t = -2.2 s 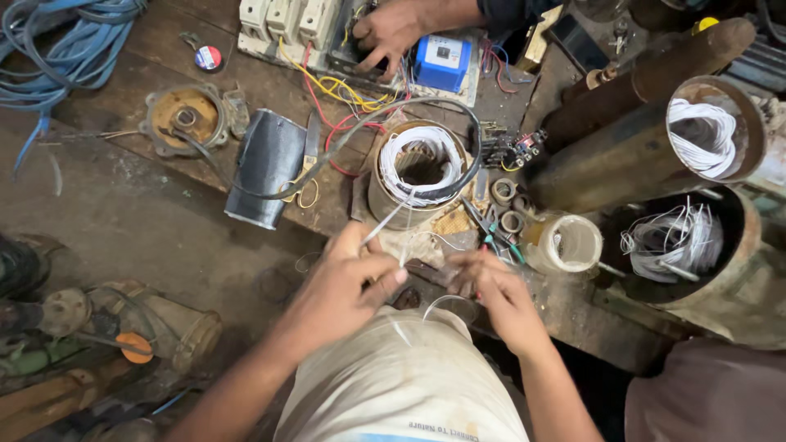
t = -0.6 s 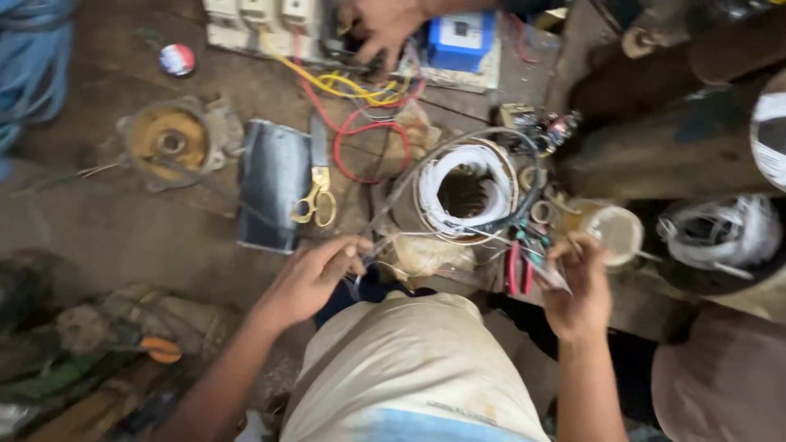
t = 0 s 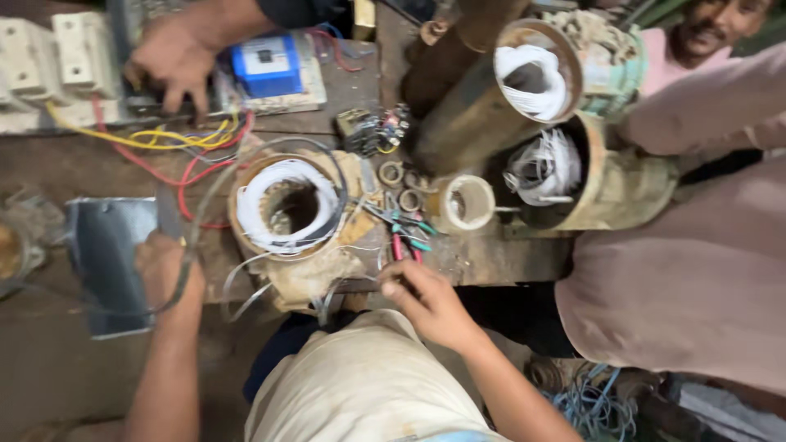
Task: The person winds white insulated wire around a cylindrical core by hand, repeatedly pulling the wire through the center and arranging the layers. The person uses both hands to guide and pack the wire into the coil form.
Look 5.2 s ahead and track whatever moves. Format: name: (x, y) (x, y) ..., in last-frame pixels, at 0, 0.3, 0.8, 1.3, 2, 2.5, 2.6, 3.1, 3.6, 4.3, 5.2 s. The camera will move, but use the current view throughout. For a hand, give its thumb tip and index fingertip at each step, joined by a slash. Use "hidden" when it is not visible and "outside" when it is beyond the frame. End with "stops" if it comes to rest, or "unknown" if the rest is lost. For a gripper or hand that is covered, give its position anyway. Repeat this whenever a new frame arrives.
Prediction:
cylindrical stator with white windings and black cable: (292, 209) (292, 209) (292, 209) (292, 209) (292, 209) (292, 209) (292, 209) (292, 209) (289, 204) (297, 226) (306, 222)
brass-handled scissors: (167, 233) (223, 363) (313, 322) (416, 280) (342, 255) (342, 269) (373, 277) (390, 198) (385, 186) stops
thin strand of white wire: (252, 273) (252, 273) hidden hidden (283, 269) (267, 286) (248, 318) (378, 295) (442, 272) hidden (382, 276)
left hand: (183, 220)/(164, 213) (229, 319)/(249, 325) (309, 393)/(328, 361) (334, 252)/(314, 228) (277, 316)/(272, 316) (244, 315)/(239, 313) (238, 328)/(176, 321) (355, 302)/(365, 309) (366, 217)/(316, 212) (303, 281)/(296, 237) (288, 266)/(287, 256)
right hand: (386, 288)/(384, 279) (405, 311)/(401, 304) (370, 379)/(345, 376) (426, 346)/(424, 337) (394, 266)/(372, 321) (387, 309)/(362, 333) (411, 335)/(386, 344) (400, 238)/(399, 209) (453, 234)/(438, 233) (361, 278)/(364, 257) (342, 272)/(326, 241)

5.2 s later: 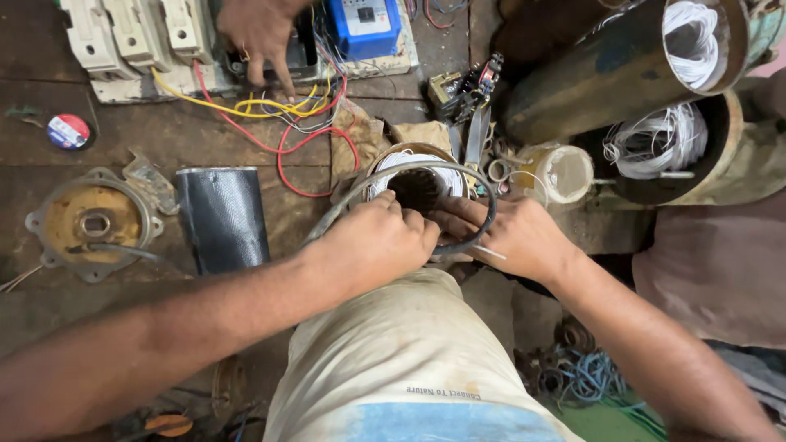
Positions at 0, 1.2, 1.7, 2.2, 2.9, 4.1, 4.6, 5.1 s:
thin strand of white wire: (489, 252) (543, 213) (547, 191) (521, 196) (481, 215) (494, 169) (497, 173) (487, 166)
left hand: (407, 242)/(407, 233) (443, 244)/(422, 228) (462, 223)/(432, 224) (458, 214)/(433, 222) (429, 249)/(413, 212) (438, 274)/(398, 260) (441, 275)/(398, 259) (441, 270)/(398, 251)
right hand: (459, 249)/(442, 217) (456, 226)/(466, 160) (453, 200)/(446, 152) (544, 186)/(536, 176) (506, 206)/(505, 194) (466, 224)/(451, 203) (476, 232)/(446, 211) (465, 216)/(449, 200)

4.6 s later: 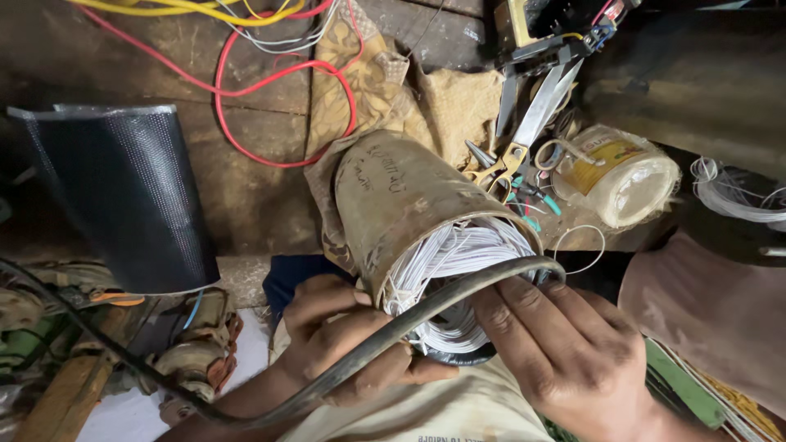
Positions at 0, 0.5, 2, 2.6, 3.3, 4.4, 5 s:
cylindrical stator with white windings and black cable: (431, 241) (433, 242) (431, 243) (424, 241) (438, 254) (442, 283) (456, 290)
thin strand of white wire: (580, 249) (573, 247) (586, 268) (586, 274) (590, 258) hidden (425, 423)
left hand: (451, 358)/(401, 348) (454, 357)/(404, 350) (446, 362)/(400, 351) (424, 331)/(420, 311) (446, 323)/(422, 299) (439, 350)/(432, 313) (405, 405)/(403, 393)
right hand: (516, 322)/(484, 285) (510, 305)/(497, 283) (519, 334)/(479, 293) (461, 274)/(444, 251) (447, 259)/(455, 255) (519, 320)/(496, 290) outside

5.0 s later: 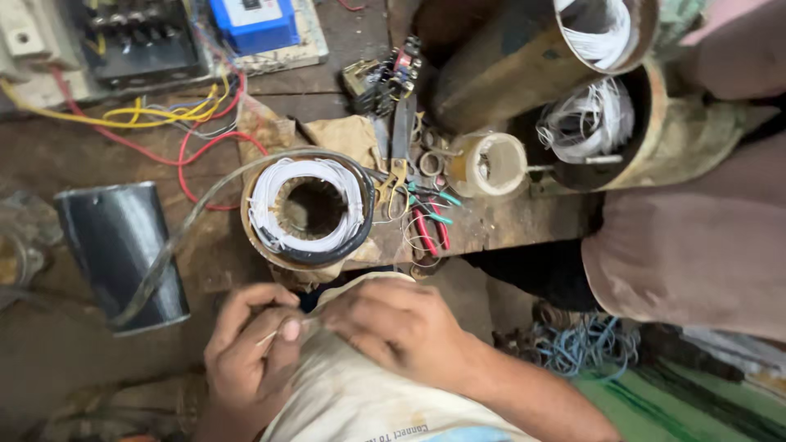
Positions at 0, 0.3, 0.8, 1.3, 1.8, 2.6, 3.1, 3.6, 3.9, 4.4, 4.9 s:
thin strand of white wire: (307, 319) (348, 312) (365, 328) (387, 248) (381, 181) (382, 172) (384, 168) (379, 166) (379, 167) (401, 177) (406, 174)
left hand: (299, 321)/(300, 316) (345, 330)/(335, 317) (370, 337)/(359, 344) (318, 295)/(297, 290) (356, 263)/(310, 240) (311, 307)/(323, 283) (317, 317)/(320, 285) (318, 307)/(316, 282) (325, 290)/(281, 263) (316, 289)/(309, 273) (328, 297)/(318, 277)
right hand: (340, 333)/(332, 317) (372, 329)/(361, 306) (392, 341)/(379, 334) (448, 238)/(439, 229) (378, 214)/(364, 202) (362, 236)/(332, 213) (363, 237)/(334, 216) (357, 231)/(324, 207) (359, 236)/(326, 208) (394, 253)/(354, 223) (379, 247)/(355, 236)

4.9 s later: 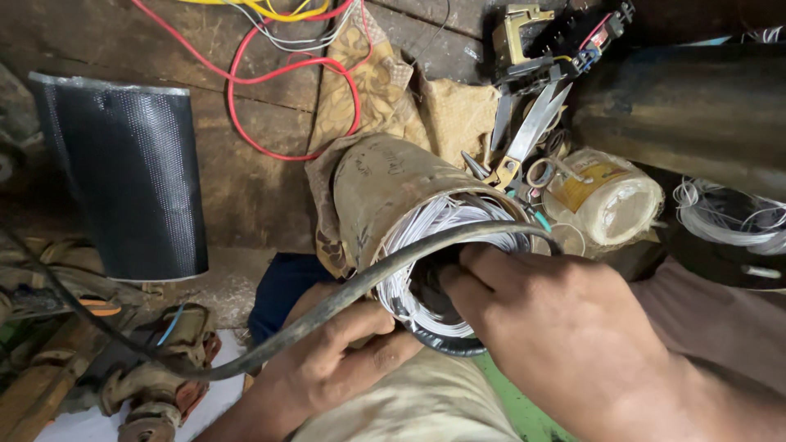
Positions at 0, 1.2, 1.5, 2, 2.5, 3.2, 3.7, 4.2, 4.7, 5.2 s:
thin strand of white wire: (567, 238) (550, 231) (554, 231) (555, 222) (556, 227) (564, 240) (560, 238) (562, 239) (536, 280) (507, 327)
left hand: (407, 341)/(410, 326) (398, 355)/(409, 351) (412, 365)/(408, 351) (414, 356)/(408, 339) (411, 352)/(421, 346) (389, 360)/(416, 345) (387, 357)/(416, 342) (400, 363)/(400, 355) (401, 327)/(413, 324) (409, 309)/(403, 304)
right hand: (497, 316)/(463, 281) (517, 331)/(467, 269) (513, 324)/(481, 276) (511, 333)/(487, 287) (524, 341)/(482, 276) (509, 337)/(466, 273) (491, 333)/(460, 280) (486, 323)/(455, 287) (465, 284)/(447, 262) (451, 241)/(439, 235)

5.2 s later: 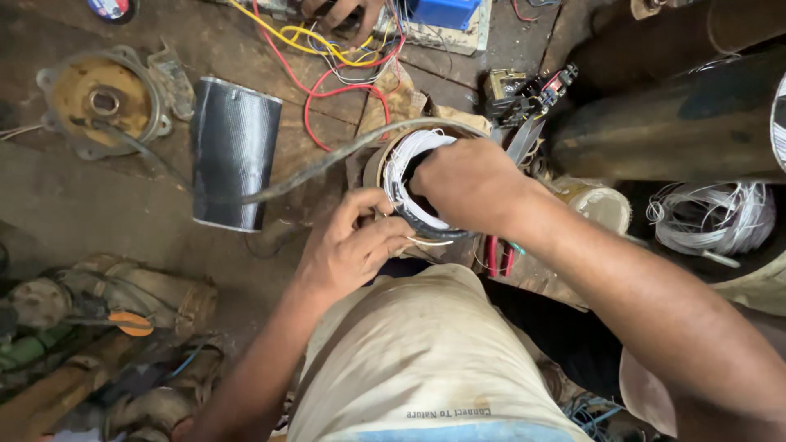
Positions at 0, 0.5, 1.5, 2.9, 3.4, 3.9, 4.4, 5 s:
brass-handled scissors: hidden hidden (510, 185) (520, 242) (535, 228) stops
thin strand of white wire: (476, 227) (445, 249) (451, 365) (518, 304) (473, 303) (462, 290) (438, 272) (461, 216)
left hand: (409, 244)/(404, 229) (423, 275)/(413, 245) (416, 323)/(404, 276) (518, 289)/(515, 276) (462, 308)/(457, 292) (419, 282)/(406, 249) (427, 287)/(427, 276) (449, 276)/(420, 229)
right hand: (444, 197)/(437, 198) (463, 224)/(462, 218) (484, 201)/(493, 199) (523, 270)/(530, 266) (477, 315)/(480, 294) (485, 301)/(487, 295) (458, 299)/(461, 282) (485, 237)/(487, 209)

